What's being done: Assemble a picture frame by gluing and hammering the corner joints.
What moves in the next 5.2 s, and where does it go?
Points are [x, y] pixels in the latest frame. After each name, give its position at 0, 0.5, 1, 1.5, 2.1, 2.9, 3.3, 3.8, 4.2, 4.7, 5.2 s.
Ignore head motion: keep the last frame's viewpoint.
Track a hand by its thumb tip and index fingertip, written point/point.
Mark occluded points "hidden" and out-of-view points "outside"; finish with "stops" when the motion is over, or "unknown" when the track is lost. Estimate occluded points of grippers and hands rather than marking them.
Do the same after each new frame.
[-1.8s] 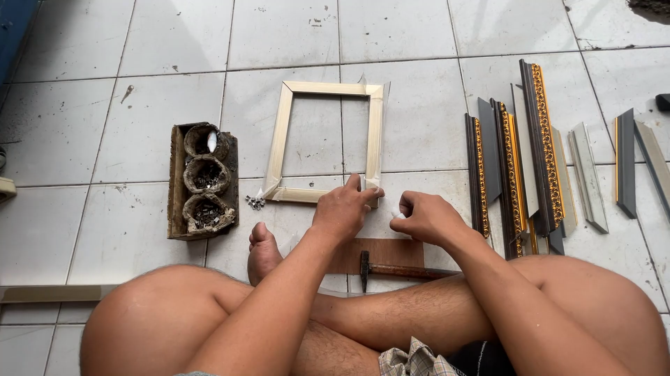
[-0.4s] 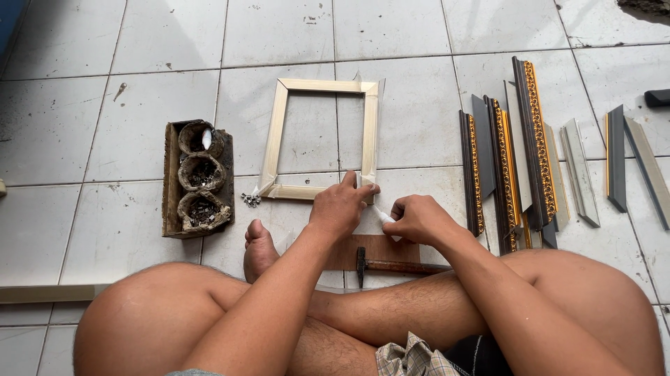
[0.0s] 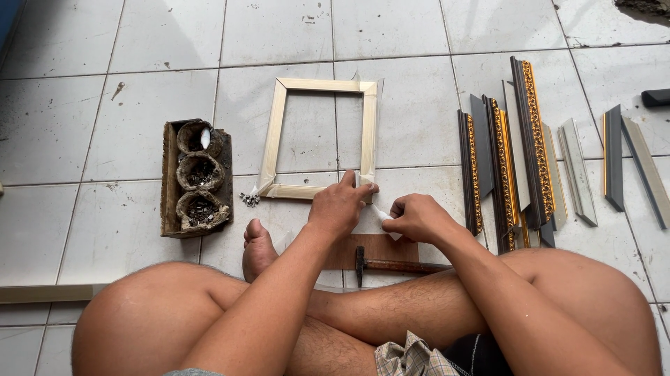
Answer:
small white glue bottle: [385, 219] [385, 220] [389, 218] [422, 180] [423, 181] [423, 179] [423, 180] [416, 183] [402, 205] [386, 213] [385, 213]
right hand: [380, 228]/[397, 227] [380, 226]/[397, 227] [384, 231]/[398, 225] [416, 188]/[419, 173] [420, 194]/[423, 166] [416, 187]/[414, 175] [413, 188]/[415, 180] [406, 192]/[411, 189] [399, 216]/[407, 203] [389, 225]/[399, 220] [387, 225]/[397, 220]

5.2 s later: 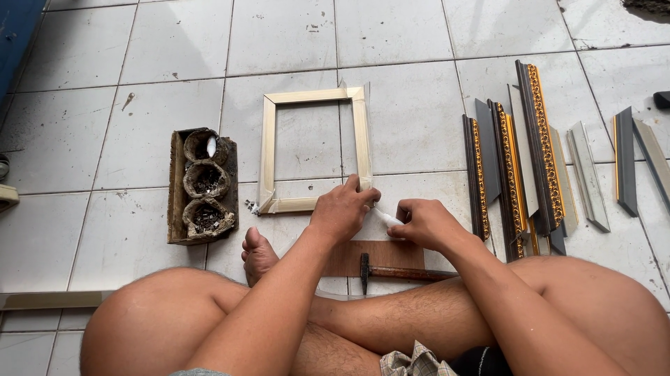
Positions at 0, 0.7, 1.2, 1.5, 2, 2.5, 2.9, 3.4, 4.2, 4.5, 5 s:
light wooden picture frame: [316, 150] [316, 150] [315, 150] [317, 152] [317, 152] [317, 152] [317, 152] [320, 129] [333, 135] [343, 137] [330, 155]
small white glue bottle: [389, 219] [427, 188] [425, 190] [428, 185] [411, 174] [425, 180] [432, 166] [437, 142] [429, 138] [431, 144] [392, 194]
left hand: [365, 204]/[375, 196] [366, 208]/[374, 204] [375, 202]/[376, 203] [345, 188]/[348, 201] [362, 241]/[342, 232] [367, 239]/[341, 234] [341, 213]/[311, 230] [311, 182]/[287, 188] [363, 111]/[347, 82] [411, 177]/[408, 147] [366, 216]/[365, 177]
right hand: [392, 231]/[401, 226] [423, 197]/[431, 184] [420, 204]/[426, 183] [420, 195]/[426, 183] [404, 182]/[406, 171] [418, 189]/[419, 176] [427, 171]/[426, 162] [430, 143]/[430, 137] [419, 140]/[421, 135] [423, 145]/[424, 140] [387, 198]/[392, 187]

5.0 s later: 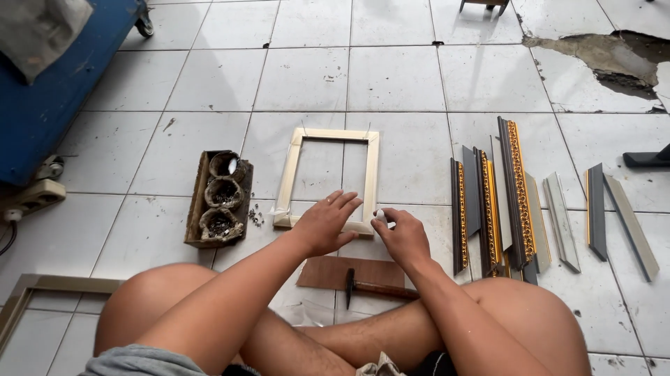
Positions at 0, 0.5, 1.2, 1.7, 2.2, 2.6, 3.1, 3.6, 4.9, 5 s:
light wooden picture frame: [329, 180] [312, 194] [312, 194] [325, 180] stops
small white glue bottle: [381, 217] outside [228, 347] [316, 255] [344, 206] [342, 203] [335, 193] stops
left hand: [357, 235]/[358, 201] [310, 262]/[302, 229] [316, 233]/[313, 214] [352, 252]/[354, 227] [358, 243]/[358, 215] [347, 241]/[352, 225] [351, 241]/[356, 225] [353, 243]/[354, 231] [354, 241]/[354, 225] [353, 239]/[353, 222]
right hand: [376, 220]/[382, 212] [358, 250]/[365, 237] [332, 238]/[346, 230] [381, 236]/[390, 230] [390, 222]/[399, 220] [384, 221]/[391, 214] [391, 230]/[410, 218] [368, 239]/[374, 243] [372, 237]/[375, 231] [365, 239]/[373, 236]

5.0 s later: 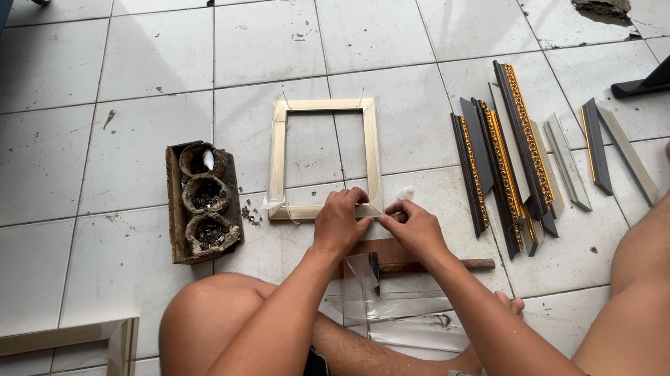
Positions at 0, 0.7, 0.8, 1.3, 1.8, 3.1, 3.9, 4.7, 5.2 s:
left hand: [368, 220]/[365, 202] [367, 222]/[369, 199] [366, 222]/[369, 198] [365, 221]/[366, 202] [366, 220]/[370, 199] [363, 221]/[363, 193] [365, 221]/[366, 209] [370, 218]/[368, 206] [359, 211]/[355, 211]
right hand: [383, 219]/[387, 214] [386, 214]/[392, 203] [381, 220]/[392, 202] [385, 207]/[390, 200] [382, 202]/[385, 193] [381, 198]/[381, 200] [387, 205]/[387, 195] [375, 213]/[382, 203] [379, 215]/[379, 207]

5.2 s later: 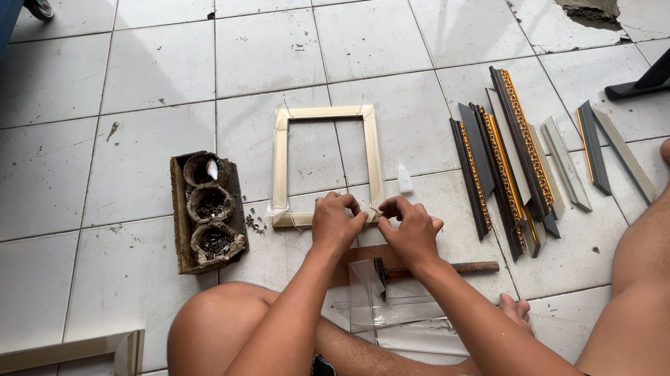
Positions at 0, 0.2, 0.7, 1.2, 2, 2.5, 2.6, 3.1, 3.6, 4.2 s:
left hand: [361, 216]/[358, 216] [367, 222]/[359, 211] [356, 212]/[352, 216] [357, 217]/[364, 216] [366, 222]/[362, 205] [364, 220]/[361, 201] [364, 219]/[361, 201] [361, 218]/[360, 200] [361, 217]/[360, 203] [361, 217]/[375, 194]
right hand: [382, 220]/[381, 211] [383, 222]/[378, 212] [381, 227]/[367, 210] [408, 210]/[405, 204] [380, 203]/[386, 217] [378, 203]/[382, 212] stops

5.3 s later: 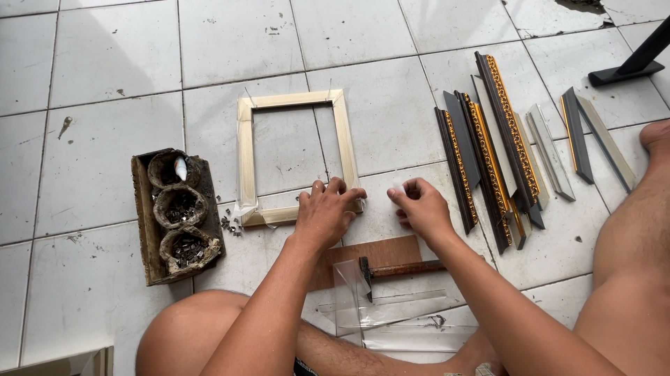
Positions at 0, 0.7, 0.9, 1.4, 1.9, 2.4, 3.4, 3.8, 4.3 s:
small white glue bottle: [399, 190] [389, 222] [387, 222] [386, 222] [386, 222] [385, 221] [415, 200] [413, 189] [413, 189]
right hand: [389, 192]/[399, 193] [386, 229]/[390, 220] [385, 229]/[389, 221] [383, 229]/[389, 220] [382, 228]/[388, 220] [383, 226]/[387, 219] [401, 205]/[416, 191] [414, 214]/[429, 214] [368, 215]/[369, 206]

